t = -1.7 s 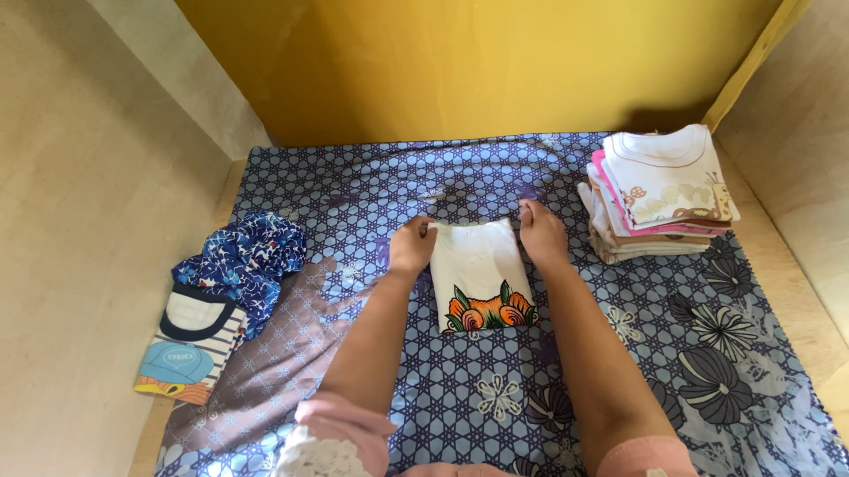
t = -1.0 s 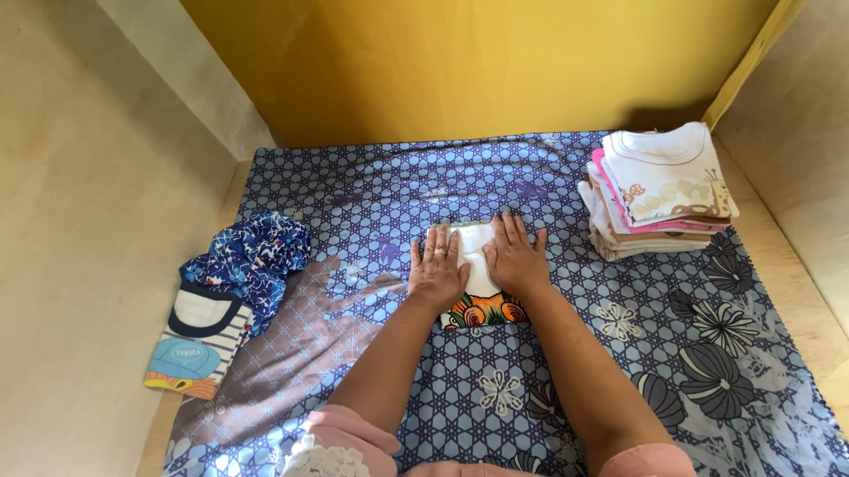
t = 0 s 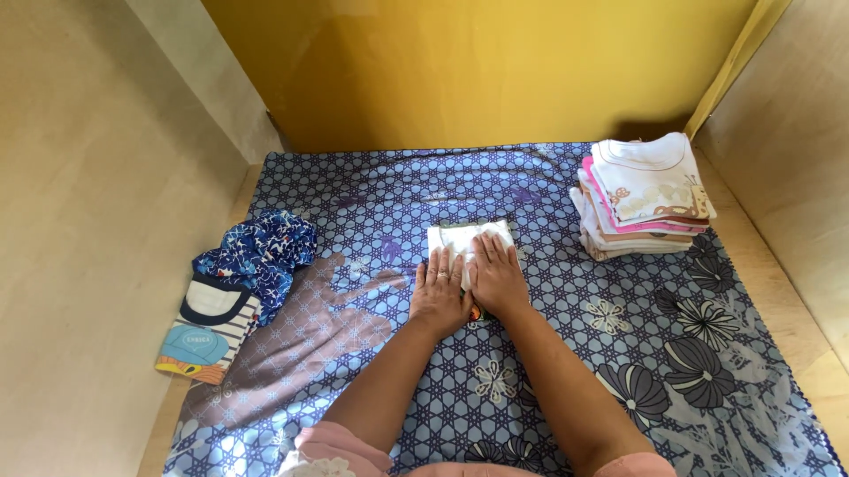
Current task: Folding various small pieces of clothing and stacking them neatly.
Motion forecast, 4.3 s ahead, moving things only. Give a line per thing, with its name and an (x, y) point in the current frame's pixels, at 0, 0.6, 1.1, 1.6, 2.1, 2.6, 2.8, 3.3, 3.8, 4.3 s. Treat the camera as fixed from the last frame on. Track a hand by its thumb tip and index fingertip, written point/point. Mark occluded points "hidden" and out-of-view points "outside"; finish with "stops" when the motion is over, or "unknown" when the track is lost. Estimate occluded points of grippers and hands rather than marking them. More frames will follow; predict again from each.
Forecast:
left hand: (470, 292)/(458, 254) (482, 316)/(456, 262) (486, 318)/(458, 260) (425, 243)/(424, 234) (432, 243)/(424, 235) (436, 239)/(426, 233) (432, 246)/(422, 231) (430, 259)/(440, 249) (433, 274)/(439, 244) (438, 285)/(437, 241)
right hand: (471, 263)/(478, 238) (470, 266)/(479, 240) (467, 268)/(477, 238) (504, 227)/(509, 224) (497, 238)/(510, 232) (496, 230)/(505, 214) (501, 237)/(503, 211) (500, 261)/(489, 245) (500, 266)/(493, 244) (497, 278)/(497, 243)

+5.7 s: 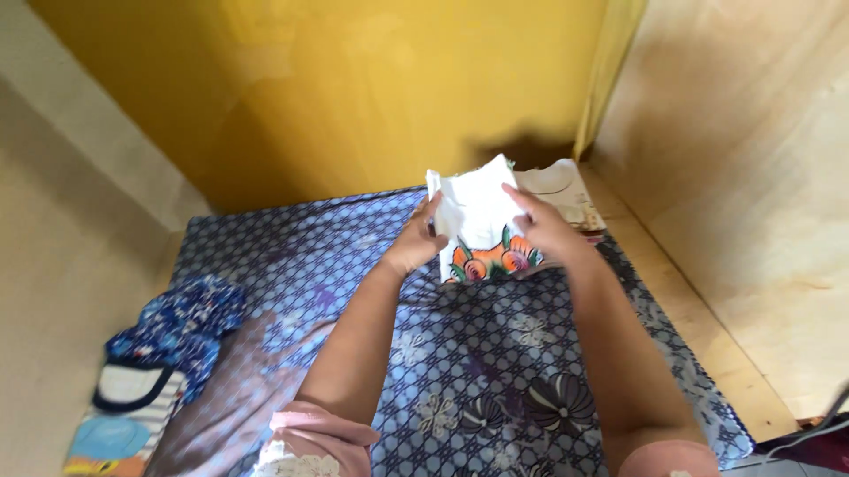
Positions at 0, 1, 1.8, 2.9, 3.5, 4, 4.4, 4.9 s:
white shirt with orange flower print: (483, 223) (558, 192) stops
blue patterned dress: (183, 329) (183, 329) (183, 329) (183, 329) (183, 329) (183, 329) (183, 329) (226, 311)
left hand: (445, 238)/(441, 194) (530, 199)/(520, 163) (559, 208)/(551, 180) (478, 214)/(461, 188) (321, 288)/(294, 269) (209, 357)/(176, 336) (228, 348)/(189, 334) (263, 300)/(251, 292)
right hand: (516, 218)/(504, 183) (596, 188)/(579, 165) (553, 183)/(560, 167) (515, 176)/(526, 152) (352, 255)/(359, 223) (252, 328)/(245, 298) (245, 343)/(229, 322) (281, 315)/(264, 273)

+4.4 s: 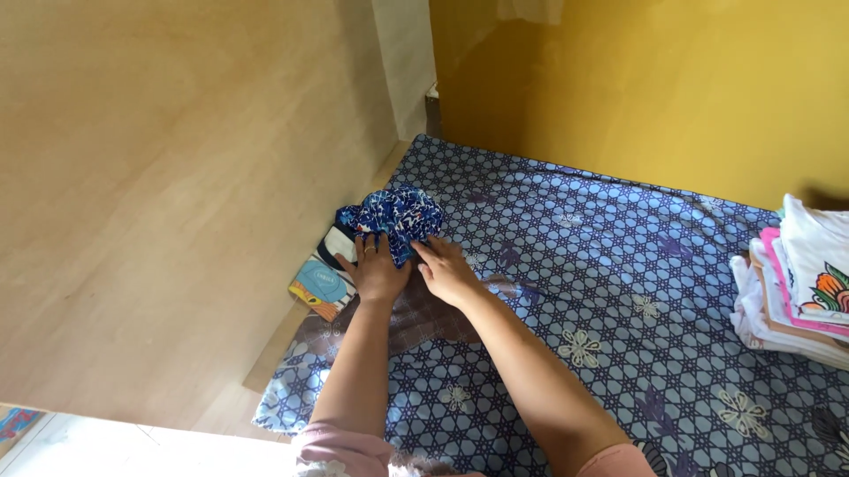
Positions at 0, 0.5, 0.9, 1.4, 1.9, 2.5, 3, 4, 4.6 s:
blue patterned dress: (397, 217) (410, 229) (459, 240) (559, 262) (573, 263) (568, 273) (593, 258) (572, 245) (571, 281)
left hand: (406, 263)/(382, 235) (450, 236)/(443, 223) (508, 220)/(508, 209) (543, 288)/(525, 246) (525, 274)/(530, 242) (518, 255)/(521, 244) (478, 229)/(488, 214) (524, 251)/(534, 251) (529, 260)/(541, 251)
right hand: (421, 265)/(415, 241) (456, 255)/(461, 211) (513, 232)/(512, 221) (626, 241)/(623, 232) (674, 253)/(694, 220) (606, 267)/(620, 256) (690, 266)/(706, 259) (600, 285)/(605, 273) (609, 281)/(616, 271)

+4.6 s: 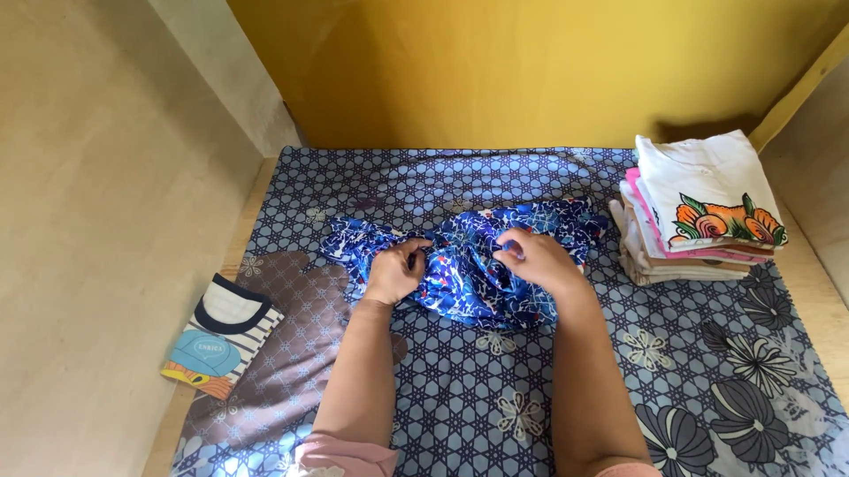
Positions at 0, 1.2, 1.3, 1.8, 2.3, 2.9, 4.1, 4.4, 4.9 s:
blue patterned dress: (467, 262) (474, 237) (478, 238) (467, 268) (467, 290) (458, 270) stops
left hand: (420, 255)/(429, 243) (435, 250)/(429, 217) (411, 250)/(418, 225) (374, 216)/(397, 233) (373, 241)/(375, 209) (342, 200)/(340, 192) (385, 241)/(357, 220) (412, 235)/(387, 209) (451, 248)/(432, 217)
right hand: (495, 255)/(501, 243) (549, 184)/(549, 171) (564, 176)/(566, 163) (583, 231)/(554, 236) (501, 257)/(505, 216) (531, 177)/(529, 173) (516, 213)/(532, 191) (551, 195)/(571, 174) (546, 191)/(558, 182)

